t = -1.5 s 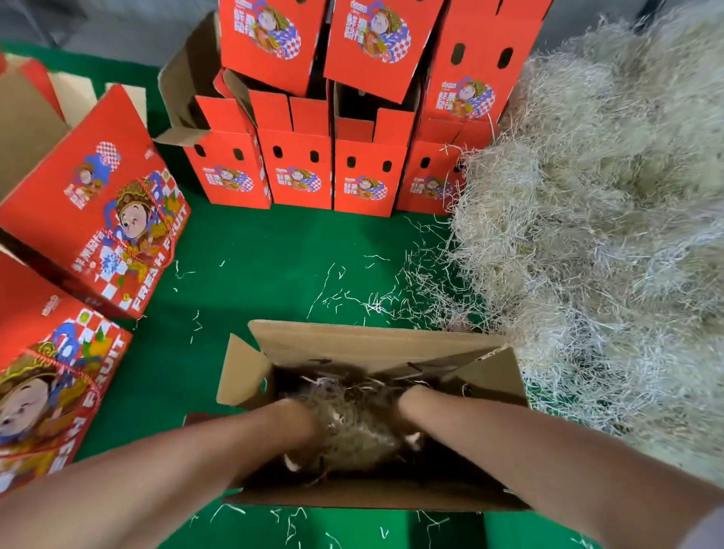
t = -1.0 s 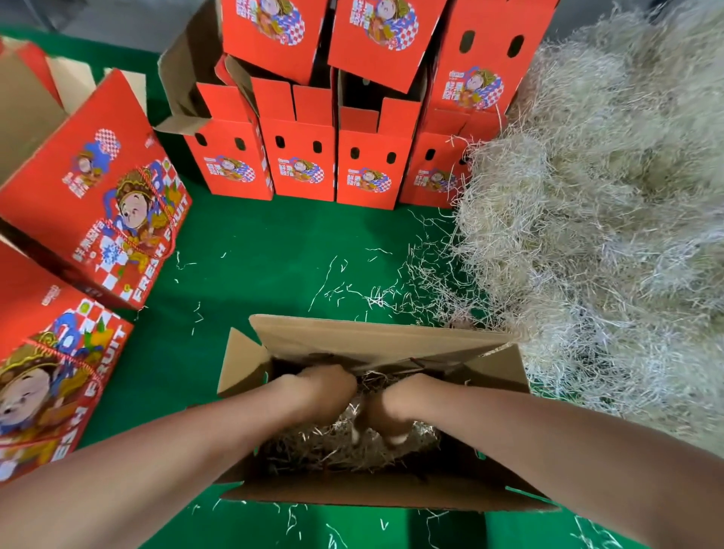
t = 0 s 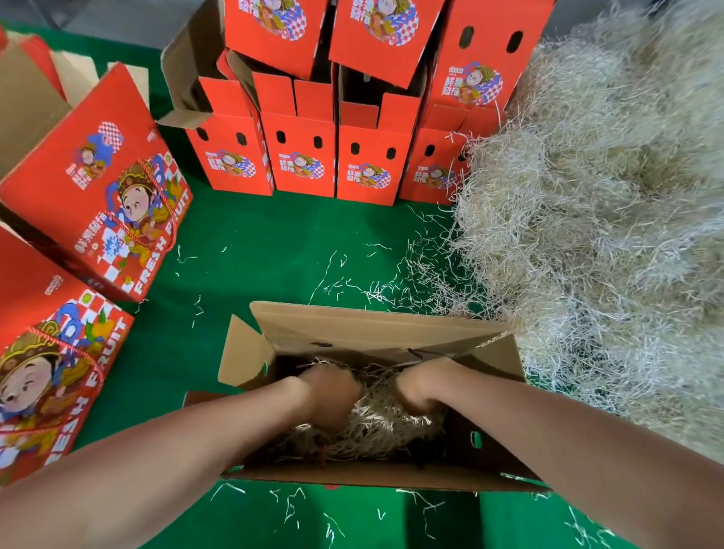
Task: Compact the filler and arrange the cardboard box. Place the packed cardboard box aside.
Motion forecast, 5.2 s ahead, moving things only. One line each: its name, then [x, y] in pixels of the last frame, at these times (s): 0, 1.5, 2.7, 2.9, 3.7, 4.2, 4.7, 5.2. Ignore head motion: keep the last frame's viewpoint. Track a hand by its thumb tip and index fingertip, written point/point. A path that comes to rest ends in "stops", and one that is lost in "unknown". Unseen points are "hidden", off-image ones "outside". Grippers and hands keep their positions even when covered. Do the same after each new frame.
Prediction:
red cardboard fruit box: [371, 398] [371, 398] [371, 398] [371, 398] [330, 373] [297, 371] [324, 405] [342, 406]
clump of shredded paper filler: [368, 419] [359, 417] [358, 415] [353, 413] [326, 377] [330, 340] [342, 359] [330, 399]
left hand: [343, 406]/[344, 402] [330, 399]/[330, 396] [322, 383]/[320, 383] [272, 432]/[284, 415] [292, 384]/[296, 404] [340, 400]/[332, 412] [319, 404]/[315, 407] [311, 353]/[252, 325]
right hand: [421, 398]/[416, 396] [395, 416]/[390, 409] [418, 400]/[419, 401] [434, 407]/[417, 389] [391, 385]/[387, 393] [330, 409]/[331, 387] [451, 343]/[438, 323] [417, 353]/[399, 318]

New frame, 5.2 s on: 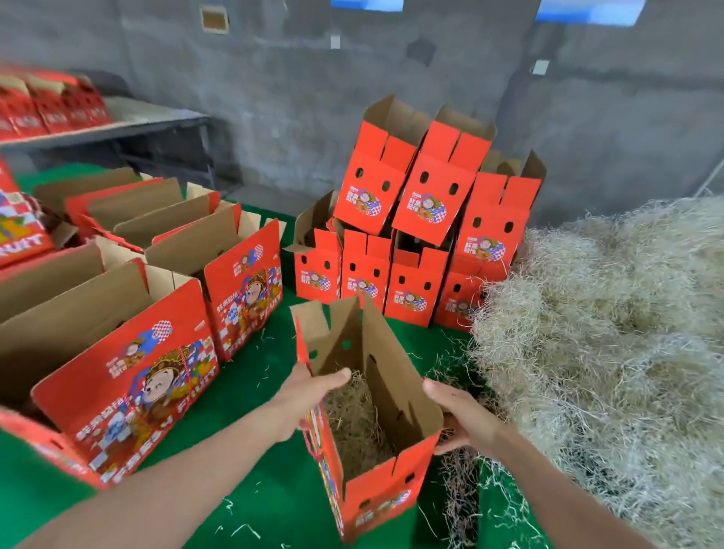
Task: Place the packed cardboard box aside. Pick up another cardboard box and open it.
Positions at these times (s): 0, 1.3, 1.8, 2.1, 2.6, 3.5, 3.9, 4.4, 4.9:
red cardboard fruit box: [364, 413] [334, 281] [278, 152] [268, 99] [265, 167] [414, 242] stops
clump of shredded paper filler: [355, 421] [328, 302] [259, 144] [251, 105] [271, 182] hidden hidden hidden hidden
red cardboard fruit box: [226, 275] [226, 275] [226, 275] [235, 268] [234, 271] [227, 259] [255, 234] [331, 371] [381, 448]
left hand: [351, 375]/[314, 362] [315, 301]/[304, 330] [222, 190]/[221, 183] [199, 237]/[194, 219] [192, 244]/[200, 231] [194, 241]/[195, 232] [201, 192]/[213, 178] [337, 303]/[352, 274] [399, 378]/[401, 374]
right hand: [419, 384]/[413, 380] [397, 330]/[400, 307] [321, 153]/[321, 149] [293, 134]/[297, 127] [287, 195]/[296, 188] [230, 269]/[238, 271] [301, 224]/[293, 223] [390, 335]/[385, 328] [455, 410]/[462, 414]

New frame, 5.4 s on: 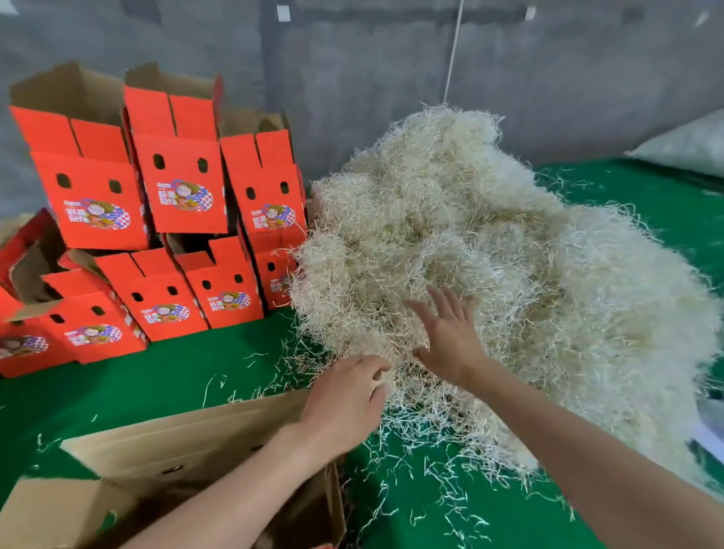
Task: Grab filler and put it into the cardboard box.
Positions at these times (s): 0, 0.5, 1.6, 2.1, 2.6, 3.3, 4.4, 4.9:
clump of shredded paper filler: hidden [411, 270] [377, 276] [354, 271] [366, 284] [386, 263] [361, 245] [367, 244]
left hand: [391, 375]/[395, 352] [438, 284]/[382, 251] [331, 265]/[347, 268] [327, 262]/[335, 261] [315, 243]/[341, 238] [360, 244]/[356, 263] [353, 199]/[350, 218] [393, 222]/[374, 230]
right hand: [414, 346]/[406, 291] [432, 306]/[429, 287] [487, 349]/[470, 303] [372, 327]/[380, 316] [425, 306]/[417, 290] [424, 218]/[450, 211] [432, 312]/[435, 271] [404, 248]/[401, 250]

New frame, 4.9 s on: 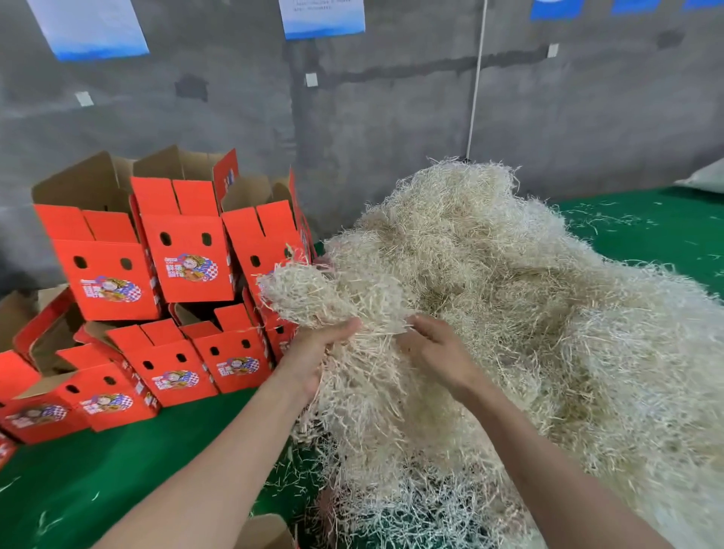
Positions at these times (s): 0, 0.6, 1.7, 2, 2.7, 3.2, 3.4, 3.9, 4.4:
clump of shredded paper filler: [351, 334] [368, 362] [361, 322] [356, 323] [341, 286] [354, 316] [320, 301] [341, 323] [357, 286]
left hand: [369, 318]/[363, 313] [363, 322]/[362, 316] [343, 330]/[346, 315] [330, 292]/[323, 261] [333, 258]/[327, 223] [281, 256]/[269, 239] [292, 261]/[273, 252] [308, 280]/[339, 291] [323, 283]/[325, 288]
right hand: [395, 335]/[391, 337] [421, 332]/[423, 294] [408, 345]/[409, 313] [434, 346]/[419, 335] [369, 364]/[378, 334] [450, 429]/[461, 384] [394, 393]/[399, 356] [397, 335]/[396, 330] [400, 323]/[410, 329]

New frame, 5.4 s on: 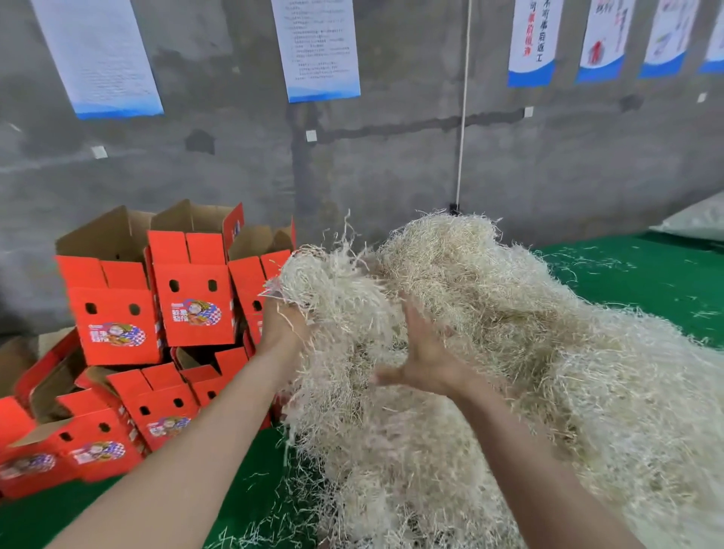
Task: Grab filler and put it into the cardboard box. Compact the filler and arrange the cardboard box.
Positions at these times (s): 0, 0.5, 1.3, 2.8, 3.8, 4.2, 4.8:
clump of shredded paper filler: [339, 311] [369, 377] [180, 400] outside outside outside outside
left hand: [304, 302]/[324, 294] [353, 381]/[362, 385] [125, 414]/[122, 387] outside outside outside outside
right hand: [368, 380]/[395, 304] [381, 322]/[377, 324] [172, 489]/[234, 357] outside outside outside outside

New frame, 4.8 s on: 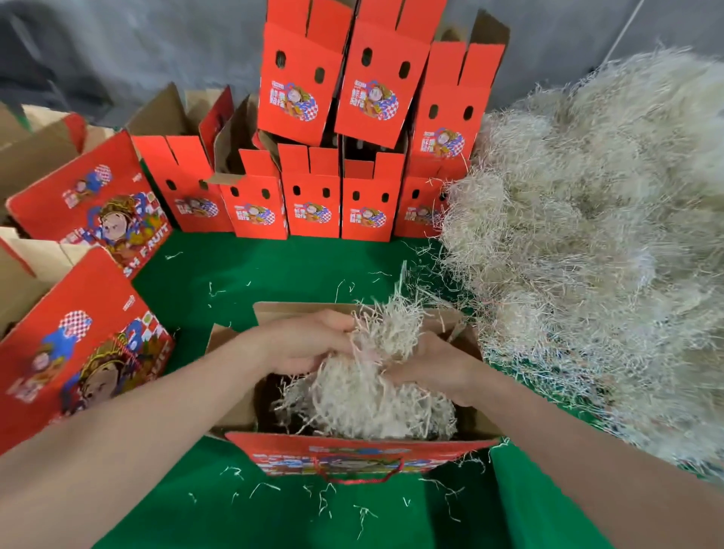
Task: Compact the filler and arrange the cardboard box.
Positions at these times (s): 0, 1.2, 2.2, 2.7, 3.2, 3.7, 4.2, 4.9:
clump of shredded paper filler: [371, 379] [355, 381] [363, 387] [365, 377] [356, 381] [361, 380] [351, 370] [350, 383]
left hand: [371, 360]/[375, 337] [323, 383]/[306, 340] [357, 380]/[341, 328] [334, 353]/[297, 320] [312, 365]/[299, 326] [323, 350]/[298, 320] [337, 358]/[324, 330] [344, 397]/[339, 360]
right hand: [379, 377]/[394, 362] [384, 394]/[391, 350] [383, 375]/[388, 359] [407, 372]/[420, 329] [391, 355]/[409, 331] [397, 345]/[421, 335] [366, 372]/[381, 335] [353, 379]/[357, 362]

